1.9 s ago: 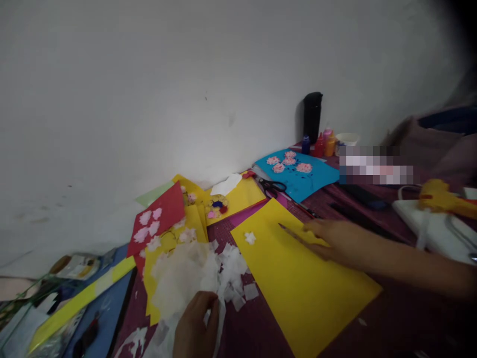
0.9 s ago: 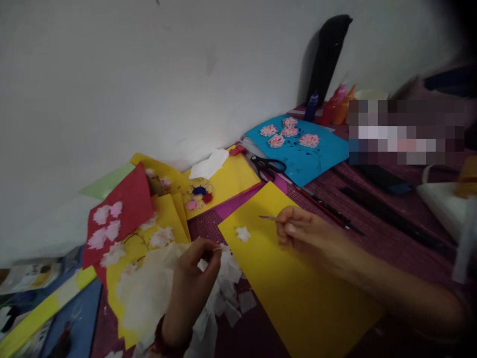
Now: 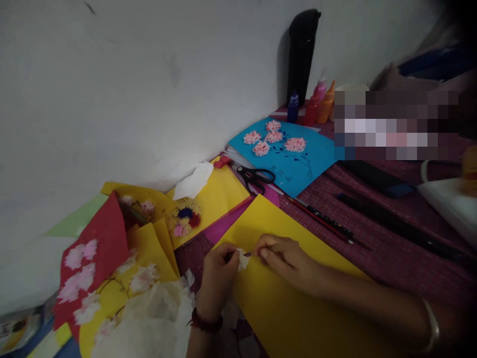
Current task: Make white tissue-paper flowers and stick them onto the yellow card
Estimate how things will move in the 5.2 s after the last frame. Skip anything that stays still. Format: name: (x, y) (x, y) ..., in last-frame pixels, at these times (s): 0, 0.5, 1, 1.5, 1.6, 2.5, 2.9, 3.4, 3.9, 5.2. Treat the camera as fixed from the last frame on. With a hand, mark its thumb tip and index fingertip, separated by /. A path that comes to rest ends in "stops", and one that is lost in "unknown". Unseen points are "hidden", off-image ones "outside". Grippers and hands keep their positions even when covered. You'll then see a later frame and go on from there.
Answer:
thin wooden paintbrush: (271, 255) (269, 256) (274, 237) (273, 253) (278, 239) (280, 238) (273, 279) (272, 283) (278, 259) (270, 244)
small white tissue piece: hidden hidden hidden hidden hidden hidden (229, 275) (234, 283) (241, 280) (246, 256)
left hand: (239, 253)/(242, 257) (227, 248)/(230, 246) (190, 261)/(194, 256) (224, 279)/(235, 262) (222, 280)/(234, 262) (181, 281)/(184, 284) (234, 281)/(230, 274) (230, 281)/(234, 279) (242, 290)/(245, 288) (237, 257)/(242, 263)
right hand: (261, 251)/(259, 263) (257, 255)/(250, 260) (263, 238)/(261, 251) (258, 258)/(253, 264) (264, 242)/(262, 255) (262, 238)/(264, 253) (265, 290)/(253, 297) (261, 292)/(249, 301) (266, 259)/(268, 271) (259, 247)/(261, 263)

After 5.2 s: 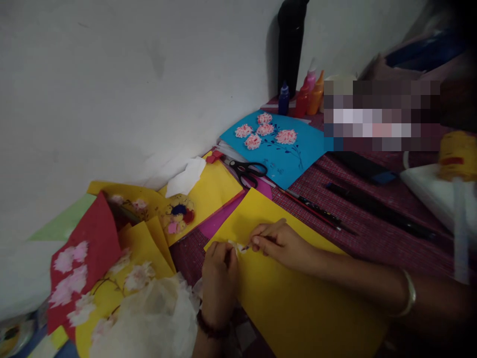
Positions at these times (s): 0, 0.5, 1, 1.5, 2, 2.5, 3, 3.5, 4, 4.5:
thin wooden paintbrush: (264, 235) (263, 248) (273, 227) (271, 246) (279, 281) (280, 270) (276, 265) (281, 222) (273, 239) (265, 253)
small white tissue piece: hidden hidden hidden hidden (233, 281) (239, 288) (239, 287) (248, 243) (245, 251) (240, 253)
left hand: (232, 249)/(237, 255) (233, 248)/(236, 253) (206, 255)/(210, 248) (212, 319)/(215, 325) (228, 279)/(228, 282) (221, 288)/(235, 282) (239, 284)/(241, 290) (215, 257)/(213, 242) (232, 248)/(236, 254) (236, 252)/(238, 254)
right hand: (253, 238)/(255, 254) (250, 248)/(240, 251) (259, 229)/(255, 235) (256, 252)/(254, 254) (261, 287)/(250, 293) (258, 278)/(248, 287) (256, 276)/(250, 281) (264, 225)/(261, 233) (262, 244)/(258, 252) (251, 255)/(242, 258)

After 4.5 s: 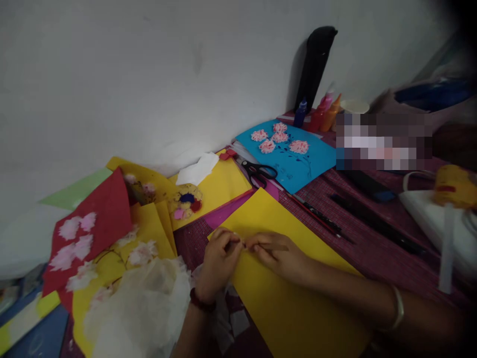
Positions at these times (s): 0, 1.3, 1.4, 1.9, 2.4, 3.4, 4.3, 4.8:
thin wooden paintbrush: (268, 248) (285, 251) (287, 263) (279, 273) (285, 260) (278, 246) (278, 236) (266, 251)
small white tissue piece: hidden (214, 271) (221, 265) (237, 268) (242, 263) (249, 270) (254, 250) (242, 247)
left hand: (240, 244)/(242, 246) (212, 267)/(216, 274) (217, 262)/(220, 266) (233, 264)/(234, 260) (239, 269)/(236, 262) (245, 278)/(252, 274) (236, 244)/(241, 248) (236, 243)/(239, 249)
right hand: (255, 248)/(245, 250) (269, 251)/(265, 261) (269, 264)/(262, 273) (263, 273)/(251, 276) (269, 263)/(260, 273) (265, 252)/(262, 258) (263, 243)/(259, 247) (256, 253)/(246, 254)

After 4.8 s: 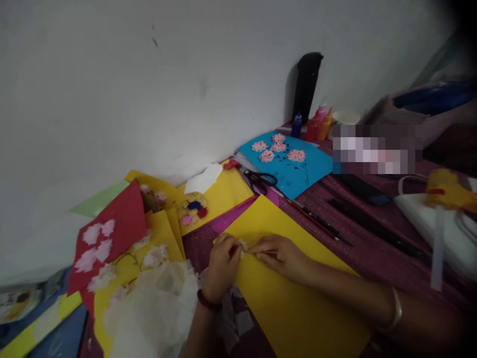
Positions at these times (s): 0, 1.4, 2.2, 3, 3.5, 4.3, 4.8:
thin wooden paintbrush: (267, 252) (276, 245) (285, 260) (278, 247) (272, 246) (276, 226) (269, 247)
small white tissue piece: hidden hidden (239, 263) (243, 262) (247, 265) (252, 243) (246, 251)
left hand: (239, 245)/(242, 251) (236, 327)/(245, 313) (245, 266)/(238, 258) (244, 267)/(240, 266) (245, 269)/(246, 273) (245, 255)/(248, 251) (239, 246)/(242, 251)
right hand: (258, 254)/(248, 255) (263, 253)/(260, 256) (266, 265)/(258, 268) (264, 253)/(260, 254) (264, 247)/(260, 249) (267, 227)/(266, 231) (259, 247)/(255, 256)

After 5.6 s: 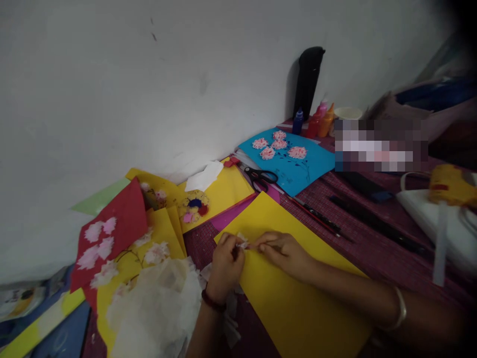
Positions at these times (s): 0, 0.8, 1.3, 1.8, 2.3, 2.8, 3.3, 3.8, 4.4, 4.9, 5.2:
thin wooden paintbrush: (268, 245) (275, 238) (277, 237) (283, 237) (284, 247) (280, 241) (281, 239) (283, 220) (279, 226) (272, 239) (271, 242)
small white tissue piece: hidden hidden hidden (222, 262) (243, 248) (242, 248) (252, 253) (255, 232) (253, 238) (249, 246) (246, 245)
left hand: (241, 249)/(246, 246) (221, 308)/(226, 303) (227, 273)/(226, 265) (224, 263)/(221, 264) (250, 252)/(247, 250) (236, 247)/(244, 247) (247, 257)/(251, 255) (244, 242)/(244, 238) (241, 247)/(246, 249) stops
right hand: (262, 245)/(255, 254) (264, 242)/(262, 246) (266, 241)/(264, 245) (271, 239)/(267, 242) (269, 248)/(262, 253) (269, 244)/(261, 242) (272, 235)/(269, 242) (276, 217)/(274, 223) (268, 226)/(270, 230) (262, 242)/(258, 248) (261, 243)/(254, 247)

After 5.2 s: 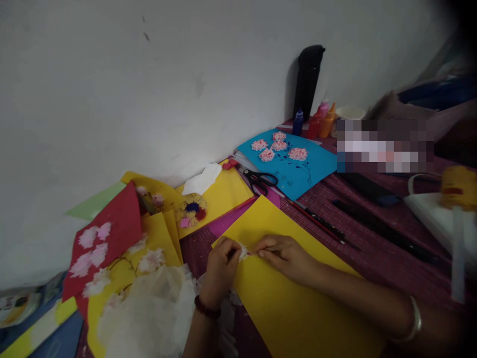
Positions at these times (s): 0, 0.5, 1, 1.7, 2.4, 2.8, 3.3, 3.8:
thin wooden paintbrush: (270, 250) (268, 253) (280, 240) (280, 244) (281, 269) (278, 268) (274, 268) (295, 251)
small white tissue piece: hidden hidden hidden hidden (236, 266) (238, 265) (248, 267) (260, 268)
left hand: (238, 250)/(243, 254) (243, 260)/(251, 252) (204, 273)/(208, 260) (217, 319)/(216, 327) (241, 274)/(242, 270) (241, 270)/(241, 267) unknown
right hand: (260, 251)/(252, 255) (259, 256)/(252, 258) (265, 242)/(265, 248) (266, 250)/(267, 253) (268, 272)/(260, 280) (267, 269)/(260, 277) (265, 274)/(251, 272) (276, 254)/(267, 254)

